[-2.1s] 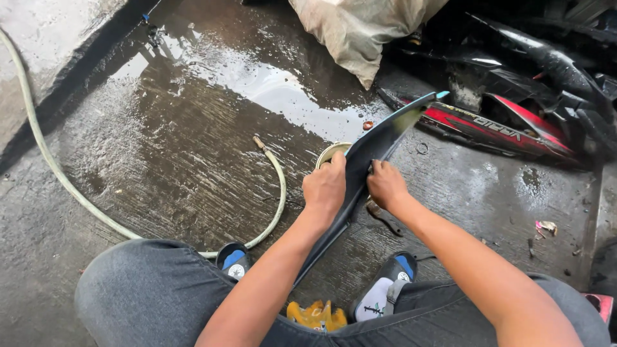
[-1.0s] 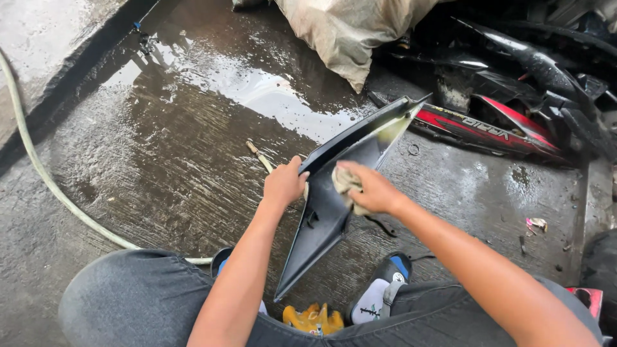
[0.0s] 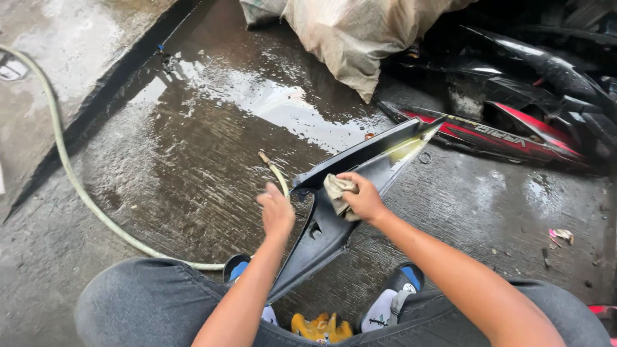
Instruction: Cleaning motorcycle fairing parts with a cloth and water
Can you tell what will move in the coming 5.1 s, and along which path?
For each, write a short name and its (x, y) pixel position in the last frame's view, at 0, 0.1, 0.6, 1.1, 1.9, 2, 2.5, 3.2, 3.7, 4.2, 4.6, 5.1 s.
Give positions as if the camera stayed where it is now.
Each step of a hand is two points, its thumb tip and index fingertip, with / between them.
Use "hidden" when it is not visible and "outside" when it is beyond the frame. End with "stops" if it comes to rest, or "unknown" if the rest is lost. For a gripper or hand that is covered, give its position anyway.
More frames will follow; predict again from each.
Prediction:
light blue fairing panel with dark underside: (333, 207) (337, 208) (330, 197) (327, 187) (330, 192) (328, 192) (325, 192) (326, 191) (325, 192) (322, 195) (324, 193) (329, 190)
beige cleaning cloth: (338, 194) (334, 182) (328, 179) (322, 206) (383, 190) (390, 189) (359, 175) (392, 180) (420, 178) (416, 166) (369, 161) (403, 166)
left hand: (274, 193)/(271, 195) (304, 202)/(289, 214) (304, 216)/(293, 210) (298, 202)/(281, 191) (294, 197)/(286, 187) (294, 198)/(286, 187) (291, 196)/(284, 188) (286, 191)/(283, 192) (286, 190)/(279, 197) stops
right hand: (343, 197)/(333, 176) (341, 194)/(329, 170) (341, 189)/(329, 161) (340, 202)/(320, 207) (400, 196)/(381, 191) (406, 198)/(388, 189) (368, 183)/(359, 177) (396, 187)/(395, 182) (423, 183)/(426, 184) (410, 178)/(413, 167) (367, 175)/(365, 158) (414, 179)/(404, 163)

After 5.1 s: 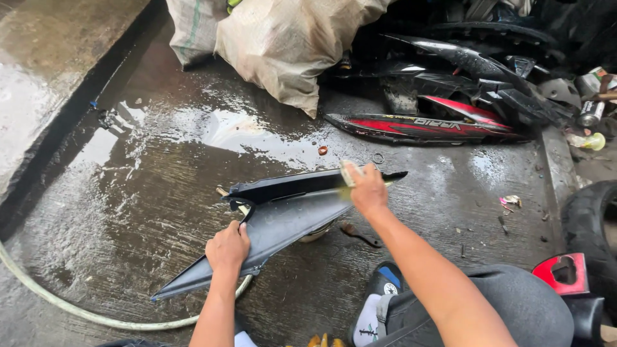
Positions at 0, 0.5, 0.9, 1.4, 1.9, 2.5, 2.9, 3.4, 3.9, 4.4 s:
light blue fairing panel with dark underside: (284, 215) (282, 219) (282, 222) (283, 220) (284, 217) (281, 217) (286, 220) (304, 216) (297, 221) (300, 220)
beige cleaning cloth: (349, 173) (371, 194) (384, 205) (391, 197) (361, 194) (351, 195) (285, 204) (241, 192) (252, 172) (288, 187)
left hand: (242, 227)/(238, 236) (241, 229)/(237, 237) (242, 228)/(237, 238) (242, 225)/(238, 234) (242, 225)/(238, 233) (242, 226)/(237, 232) (247, 226)/(243, 230) (253, 227)/(248, 232) stops
right hand: (362, 183)/(349, 171) (376, 204)/(367, 193) (391, 212)/(381, 202) (394, 205)/(390, 194) (371, 203)/(361, 193) (357, 194)/(356, 189) (298, 212)/(281, 203) (248, 196)/(234, 181) (251, 183)/(252, 163) (302, 192)/(280, 181)

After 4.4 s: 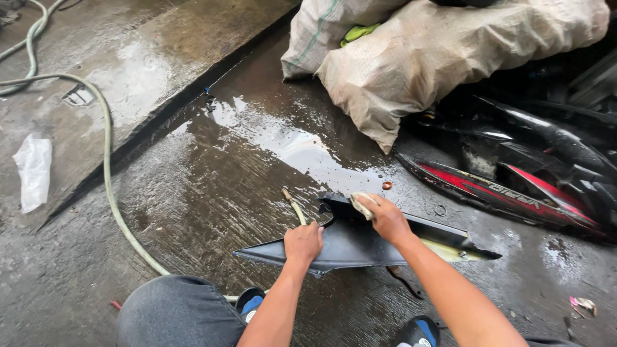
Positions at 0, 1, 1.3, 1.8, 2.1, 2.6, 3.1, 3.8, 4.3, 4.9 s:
light blue fairing panel with dark underside: (362, 239) (428, 193) (423, 198) (410, 189) (398, 192) (387, 184) (396, 178) (383, 159) (371, 160) (373, 171)
beige cleaning cloth: (362, 204) (408, 217) (405, 223) (404, 219) (394, 224) (403, 221) (374, 235) (369, 227) (382, 206) (374, 237)
left hand: (321, 231)/(313, 234) (335, 187)/(353, 208) (343, 195)/(351, 197) (333, 199)/(350, 197) (329, 202)/(343, 199) (335, 205)/(350, 199) (354, 223)/(372, 227) (366, 236)/(366, 247) (353, 224)/(366, 212) (320, 209)/(334, 198)
right hand: (372, 213)/(356, 197) (410, 218)/(399, 206) (401, 226)/(394, 216) (399, 223)/(399, 213) (389, 227)/(390, 216) (392, 226)/(391, 213) (362, 240)/(355, 225) (360, 228)/(361, 207) (374, 205)/(377, 187) (377, 239)/(369, 221)

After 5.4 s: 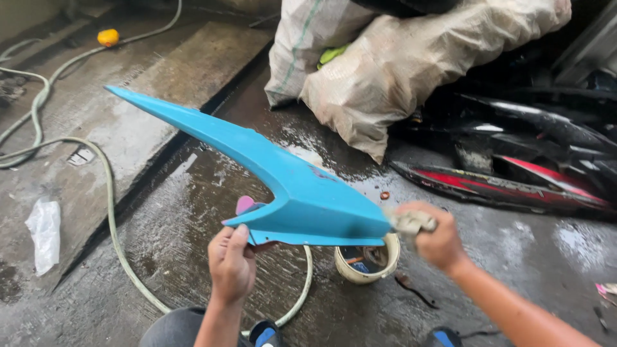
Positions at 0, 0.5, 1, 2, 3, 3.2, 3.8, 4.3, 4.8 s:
light blue fairing panel with dark underside: (294, 191) (285, 202) (339, 234) (330, 242) (334, 245) (333, 245) (322, 245) stops
beige cleaning cloth: (411, 224) (447, 204) (325, 236) (299, 254) (335, 258) (351, 256) (287, 264) (336, 266) (370, 266)
left hand: (242, 228)/(259, 212) (226, 218)/(238, 209) (274, 253)/(277, 239) (286, 250)/(291, 258) (285, 257)/(288, 257) (284, 256)/(287, 255) (277, 251)/(282, 257) (270, 254)/(266, 265) (268, 253)/(263, 264)
right hand: (405, 225)/(396, 211) (441, 205)/(438, 188) (326, 232)/(315, 222) (302, 260)/(292, 246) (342, 264)/(335, 249) (358, 263)/(351, 247) (297, 268)/(284, 259) (341, 273)/(330, 263) (374, 270)/(367, 256)

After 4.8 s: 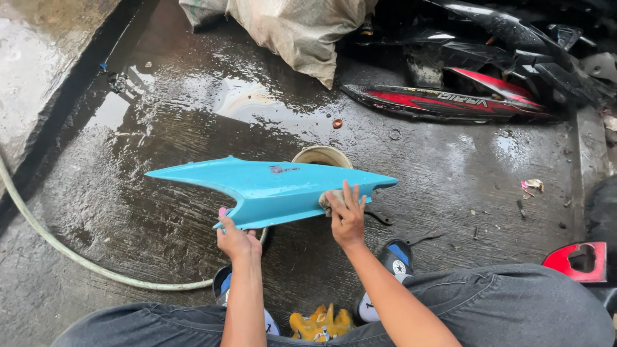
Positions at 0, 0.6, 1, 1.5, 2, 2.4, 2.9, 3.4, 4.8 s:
beige cleaning cloth: (330, 201) (359, 196) (381, 193) (351, 203) (315, 211) (386, 197) (312, 194) (297, 200) (378, 197)
left hand: (215, 209)/(213, 218) (215, 209)/(215, 214) (215, 208)/(214, 210) (236, 205)/(221, 215) (233, 204)/(218, 213) (230, 205)/(217, 214) (230, 205)/(217, 218) (233, 203)/(217, 212) (230, 209)/(218, 219)
right hand: (334, 204)/(325, 192) (360, 200)/(355, 184) (384, 199)/(391, 187) (349, 205)/(356, 203) (320, 218)/(309, 211) (390, 195)/(404, 189) (315, 205)/(312, 185) (298, 205)/(300, 189) (373, 200)/(378, 201)

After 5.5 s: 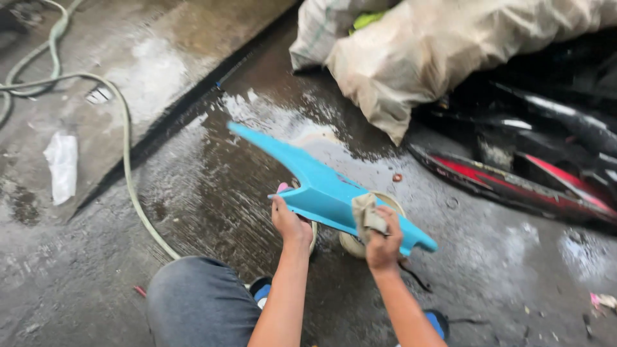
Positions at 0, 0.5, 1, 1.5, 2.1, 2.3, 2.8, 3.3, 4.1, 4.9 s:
light blue fairing panel with dark underside: (328, 193) (388, 176) (400, 183) (418, 176) (403, 167) (403, 174) (396, 168) (382, 153) (374, 141) (362, 156)
beige cleaning cloth: (368, 216) (365, 164) (410, 135) outside outside outside (464, 92) (495, 114) (372, 142) (421, 151)
left hand: (272, 194)/(282, 183) (331, 123)/(341, 151) (344, 152)/(354, 171) (344, 152)/(348, 177) (324, 142)/(343, 158) (327, 146)/(341, 166) (317, 143)/(338, 156) (297, 132)/(324, 139) (287, 124)/(319, 122) (280, 125)/(301, 135)
right hand: (372, 225)/(372, 212) (372, 183)/(359, 149) (409, 146)/(412, 119) outside (490, 13)/outside (499, 31)/outside (458, 117)/(463, 68) (518, 119)/(494, 124) (387, 171)/(356, 134) (421, 156)/(403, 138)

